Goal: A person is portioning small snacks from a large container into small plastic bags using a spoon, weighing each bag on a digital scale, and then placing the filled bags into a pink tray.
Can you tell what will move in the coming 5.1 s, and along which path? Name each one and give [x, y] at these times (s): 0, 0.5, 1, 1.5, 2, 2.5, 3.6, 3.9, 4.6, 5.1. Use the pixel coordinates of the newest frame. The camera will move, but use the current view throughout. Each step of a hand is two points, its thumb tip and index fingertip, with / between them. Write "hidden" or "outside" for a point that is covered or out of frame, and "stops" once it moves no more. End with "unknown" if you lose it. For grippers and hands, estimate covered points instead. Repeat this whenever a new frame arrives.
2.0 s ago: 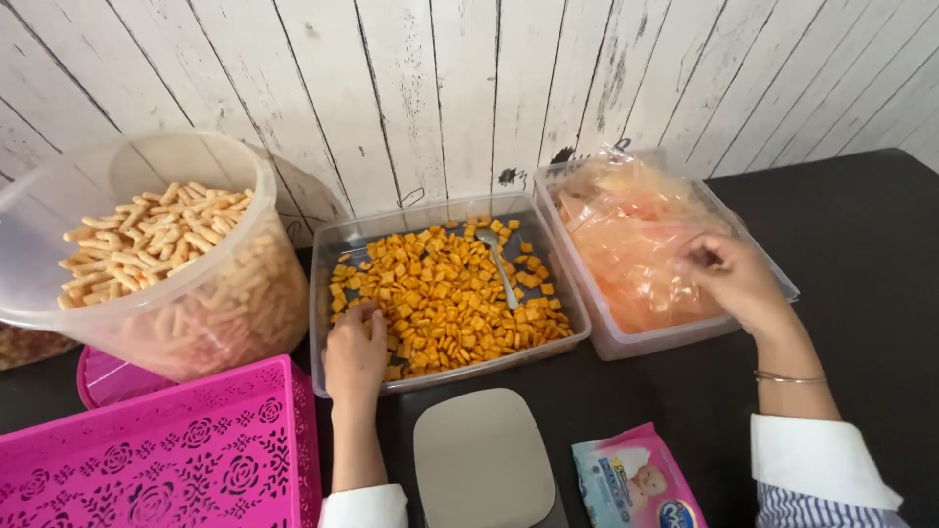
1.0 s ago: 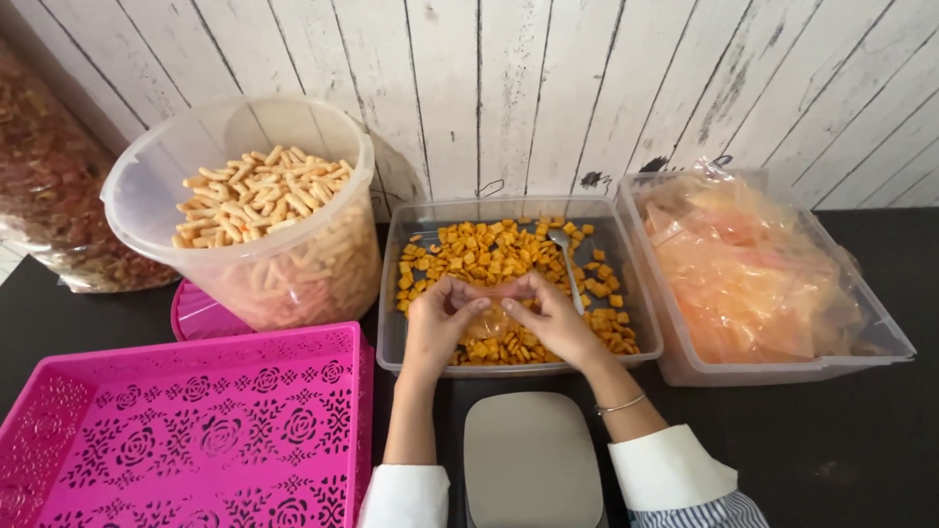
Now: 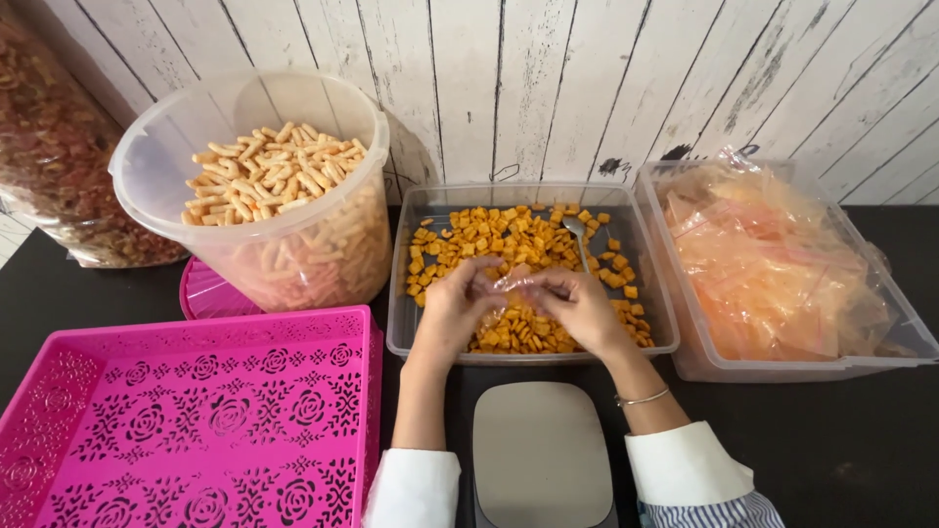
small clear zip bag: [514, 296] [512, 298] [506, 286] [488, 284] [490, 282] [489, 283] [494, 299] [493, 284] [476, 275] [486, 279]
metal spoon: [581, 246] [581, 246] [587, 256] [586, 255] [602, 244] [583, 288] [549, 273] [523, 272] [568, 284] [566, 258]
left hand: [513, 306]/[504, 270] [528, 326]/[518, 280] [511, 296]/[503, 266] [496, 281]/[487, 270] [494, 282]/[485, 266] [493, 277]/[484, 271] [515, 327]/[497, 270] [512, 296]/[486, 261] [501, 282]/[469, 259] [510, 293]/[481, 256]
right hand: [528, 295]/[520, 284] [518, 296]/[522, 293] [594, 307]/[601, 301] [590, 308]/[599, 289] [617, 240]/[615, 235] [625, 245]/[621, 239] [578, 248]/[590, 242] [549, 269]/[551, 266] [603, 261]/[608, 256] [623, 233]/[633, 231]

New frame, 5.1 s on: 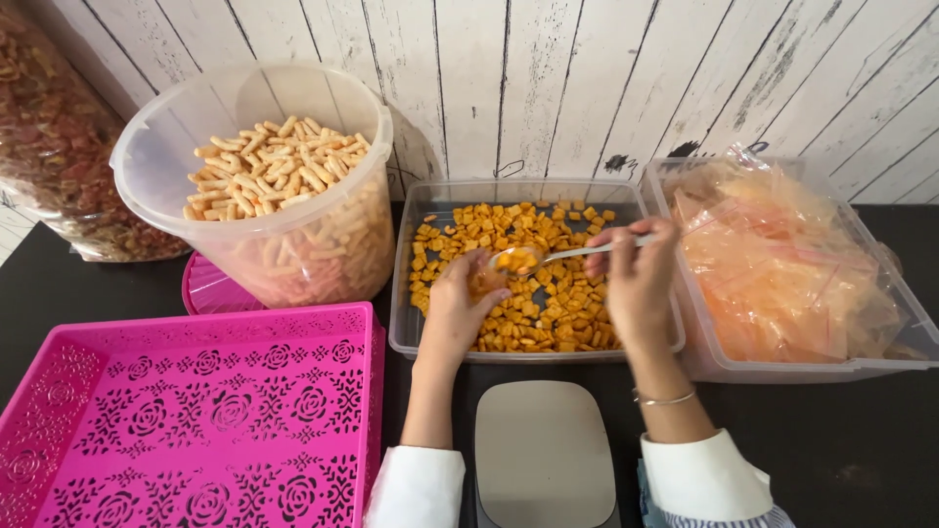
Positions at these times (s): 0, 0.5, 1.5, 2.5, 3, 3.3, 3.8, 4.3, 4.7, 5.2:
small clear zip bag: [487, 274] [471, 274] [488, 274] [456, 264] [493, 284] [505, 290] [526, 292] stops
metal spoon: [569, 254] [598, 254] [568, 254] [589, 267] [600, 280] [607, 288] stops
left hand: [512, 289]/[482, 251] [490, 270]/[470, 257] [508, 284]/[479, 244] [470, 256]/[452, 239] [474, 268]/[476, 227] [498, 269]/[485, 237] [534, 287]/[518, 281] [520, 275]/[513, 270] [508, 268]/[507, 272] [526, 286]/[512, 277]
right hand: [627, 229]/[637, 227] [641, 233]/[645, 231] [618, 232]/[633, 228] [608, 252]/[611, 245] [544, 275]/[540, 262] [508, 297]/[514, 268] [524, 286]/[527, 284] [525, 275]/[526, 282] [513, 284]/[511, 275] [525, 278]/[531, 284]

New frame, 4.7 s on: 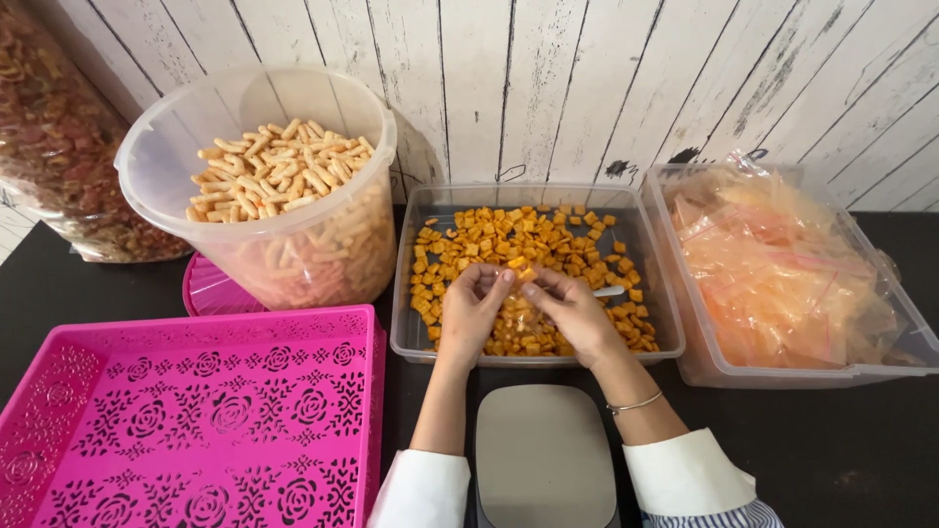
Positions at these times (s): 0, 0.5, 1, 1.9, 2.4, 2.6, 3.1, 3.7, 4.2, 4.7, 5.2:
small clear zip bag: [519, 296] [523, 294] [523, 303] [535, 310] [539, 303] [539, 301] [539, 303] [540, 305] [533, 302] [537, 405] [535, 465]
left hand: [510, 272]/[509, 276] [528, 290]/[514, 281] [531, 286]/[522, 282] [542, 307]/[521, 271] [542, 292]/[526, 284] [533, 280]/[522, 280] [538, 282]/[529, 278] [538, 285]/[532, 286] [551, 324]/[504, 286] [545, 383]/[535, 372] [534, 444]/[521, 424]
right hand: [515, 288]/[513, 279] [527, 282]/[532, 288] [531, 280]/[527, 284] [525, 305]/[532, 296] [536, 295]/[538, 290] [537, 289]/[539, 283] [537, 281]/[537, 285] [543, 271]/[539, 275] [535, 287]/[537, 280] [539, 382]/[543, 361] outside/[580, 413]

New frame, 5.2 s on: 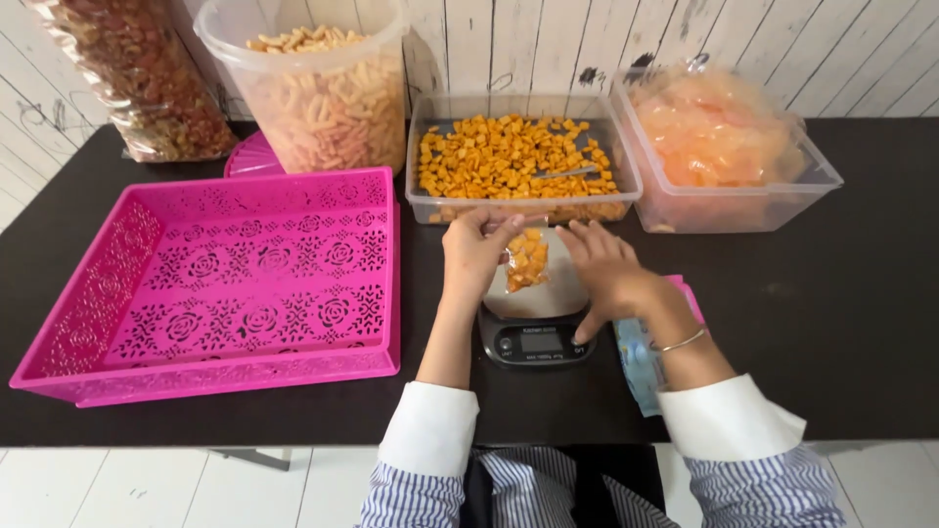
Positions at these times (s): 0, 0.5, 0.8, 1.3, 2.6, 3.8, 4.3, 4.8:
small clear zip bag: [525, 254] [529, 257] [529, 257] [546, 258] [537, 259] [526, 273] stops
left hand: [523, 217]/[513, 215] [529, 224]/[520, 221] [535, 224]/[525, 220] [549, 234]/[544, 221] [518, 232]/[516, 224] [445, 236]/[452, 251] [447, 239]/[455, 249] [509, 244]/[501, 224]
right hand: [574, 349]/[560, 229] [563, 337]/[555, 231] [548, 270]/[538, 234] [551, 239]/[554, 229] [558, 232]/[547, 228] [605, 228]/[595, 229] [579, 231]/[577, 225] [531, 250]/[535, 241]

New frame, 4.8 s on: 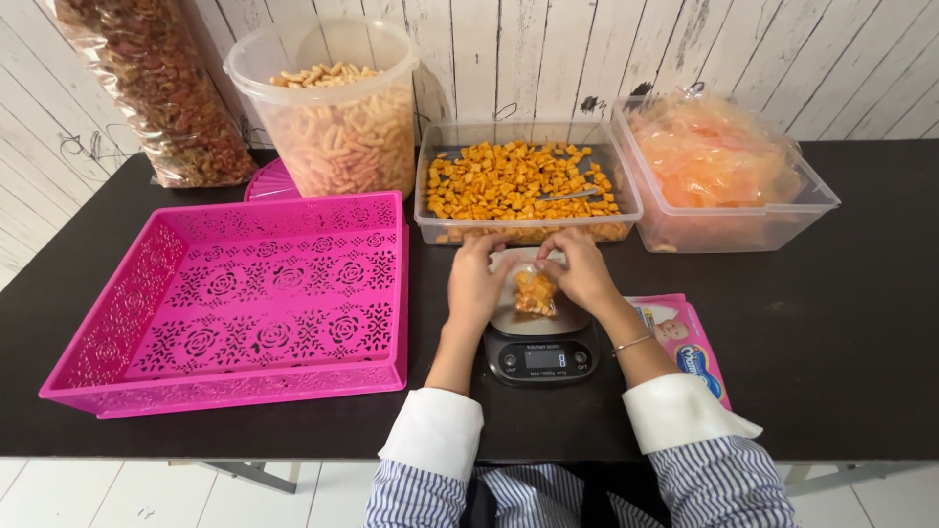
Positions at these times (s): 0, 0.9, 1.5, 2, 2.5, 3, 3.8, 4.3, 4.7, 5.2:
small clear zip bag: [534, 287] [405, 217] [387, 224] stops
small clear zip bag: hidden hidden hidden hidden hidden [738, 163] [603, 55] [559, 123] [598, 136] [595, 132]
small clear zip bag: hidden hidden hidden hidden hidden [743, 163] [613, 69] [601, 75] [813, 72] hidden
left hand: [515, 257]/[507, 239] [379, 172]/[384, 175] [374, 203]/[376, 211] [363, 181]/[361, 179] [576, 160]/[561, 169] [567, 144]/[555, 163] outside/[573, 24] [544, 111]/[534, 104] [584, 123]/[579, 121] [572, 124]/[571, 120]
right hand: [537, 264]/[541, 255] [584, 248]/[583, 233] [582, 251]/[579, 243] [587, 252]/[585, 244] [625, 210]/[626, 204] [733, 170]/[749, 162] [619, 73]/[636, 65] [618, 86]/[618, 76] [830, 85]/[827, 72] [708, 105]/[716, 98]

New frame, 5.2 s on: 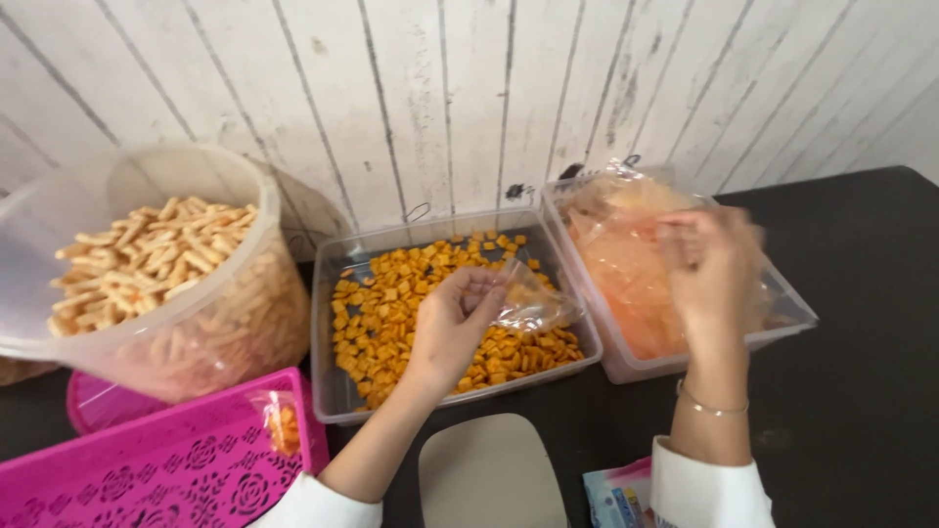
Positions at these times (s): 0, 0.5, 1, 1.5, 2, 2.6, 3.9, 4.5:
metal spoon: [507, 317] [507, 317] [507, 317] [507, 317] [507, 317] [507, 317] [469, 301] [520, 259]
small clear zip bag: [534, 301] [470, 284] [479, 282] [461, 300] [450, 295] [464, 295] [420, 286] [417, 283]
left hand: [502, 294]/[500, 282] [435, 279]/[437, 280] [436, 291]/[437, 287] [450, 294]/[450, 297] [471, 300]/[418, 264] [487, 320]/[449, 262] [438, 288]/[410, 262] [437, 290]/[402, 265]
right hand: [660, 233]/[668, 225] [473, 295]/[474, 260] [521, 259]/[533, 245] [447, 324]/[444, 292] [482, 291]/[488, 278] [471, 303]/[473, 288] [495, 256]/[494, 252] [568, 227]/[567, 220]

